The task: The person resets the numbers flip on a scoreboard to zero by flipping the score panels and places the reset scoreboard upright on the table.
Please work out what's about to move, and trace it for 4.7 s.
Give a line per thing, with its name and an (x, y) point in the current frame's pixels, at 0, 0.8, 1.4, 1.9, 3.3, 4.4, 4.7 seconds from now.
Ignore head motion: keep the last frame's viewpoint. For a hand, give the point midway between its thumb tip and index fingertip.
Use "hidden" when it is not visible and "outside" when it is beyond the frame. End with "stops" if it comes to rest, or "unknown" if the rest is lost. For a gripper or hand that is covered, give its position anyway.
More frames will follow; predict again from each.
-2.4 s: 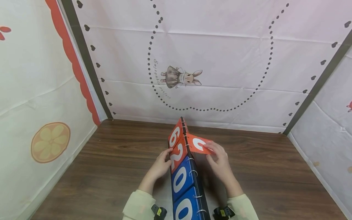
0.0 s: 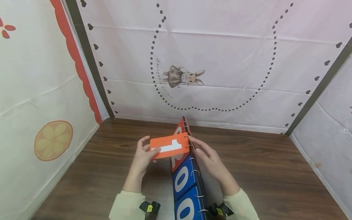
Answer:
red number card 2/1: (169, 146) (177, 156) (180, 156) (180, 160) stops
red number card 1/0: hidden hidden hidden hidden (201, 145) (207, 134) (200, 130)
left hand: (148, 141) (164, 154) (167, 155) (167, 155) (179, 148) stops
right hand: (186, 144) (192, 147) (190, 154) (189, 154) (200, 148) (193, 142) (188, 142)

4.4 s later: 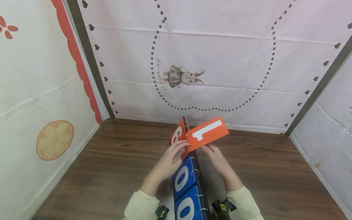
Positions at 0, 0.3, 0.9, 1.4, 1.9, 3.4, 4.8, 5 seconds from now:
red number card 1/0: (207, 133) (200, 130) (169, 135) (167, 145) (171, 151) (180, 154) stops
left hand: (180, 150) (180, 150) (177, 149) (143, 139) (157, 148) (168, 153) (171, 138) (171, 138)
right hand: (193, 142) (188, 141) (181, 146) (182, 144) (181, 144) (185, 145) (185, 140) (185, 139)

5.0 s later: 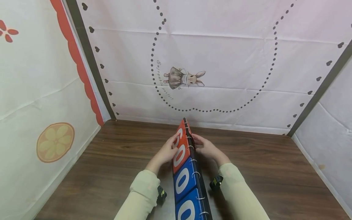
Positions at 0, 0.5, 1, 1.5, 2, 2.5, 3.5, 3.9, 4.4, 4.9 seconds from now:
red number card 6/5: hidden (199, 130) (204, 121) (200, 116) (179, 114) (170, 120) (177, 137) (179, 140) stops
left hand: (172, 139) (173, 133) (176, 133) (176, 134) (175, 133) (148, 111) (166, 140) (166, 139) (167, 130) (175, 132)
right hand: (186, 141) (202, 133) (197, 127) (191, 125) (182, 126) (178, 130) (188, 139) (186, 142) (191, 140) (206, 125)

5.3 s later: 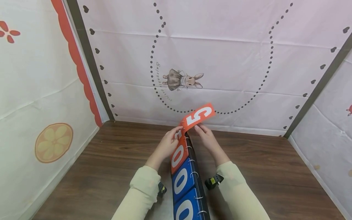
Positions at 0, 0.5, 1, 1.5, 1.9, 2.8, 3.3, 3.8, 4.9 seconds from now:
red number card 5/4: (198, 117) (168, 119) (166, 127) (172, 135) (178, 138) stops
red number card 4/3: hidden hidden hidden hidden hidden hidden (200, 128) (194, 114) (168, 132)
left hand: (173, 133) (164, 128) (143, 124) (156, 138) (163, 141) (163, 136) (170, 132) (174, 132) (150, 131)
right hand: (188, 124) (176, 129) (176, 130) (188, 132) (187, 141) (186, 144) (204, 130) (189, 123) (183, 127)

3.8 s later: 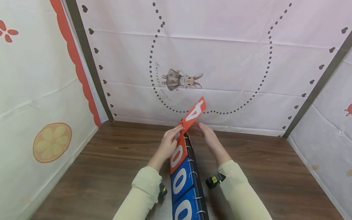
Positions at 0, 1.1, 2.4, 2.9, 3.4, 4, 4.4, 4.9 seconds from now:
red number card 4/3: (194, 114) (167, 132) (178, 137) stops
red number card 3/2: hidden hidden hidden (196, 130) (199, 119) (183, 114) (171, 114) (169, 116)
left hand: (173, 132) (149, 131) (164, 136) (170, 132) (173, 132) (172, 133) stops
right hand: (188, 123) (182, 127) (185, 143) (197, 134) (191, 125) (178, 128) (175, 130) (174, 130)

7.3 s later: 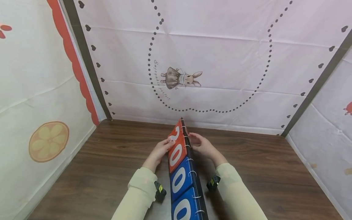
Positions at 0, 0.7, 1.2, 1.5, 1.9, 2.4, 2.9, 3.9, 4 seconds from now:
red number card 2/1: hidden (192, 128) (200, 119) (189, 111) (172, 112) (166, 118) (168, 130) (176, 135) (176, 135)
left hand: (165, 139) (171, 130) (173, 132) (173, 131) (171, 131) (150, 114) (152, 130) (163, 135) (167, 132)
right hand: (182, 139) (192, 133) (199, 121) (183, 123) (176, 126) (175, 129) (183, 127) (183, 140) (183, 140)

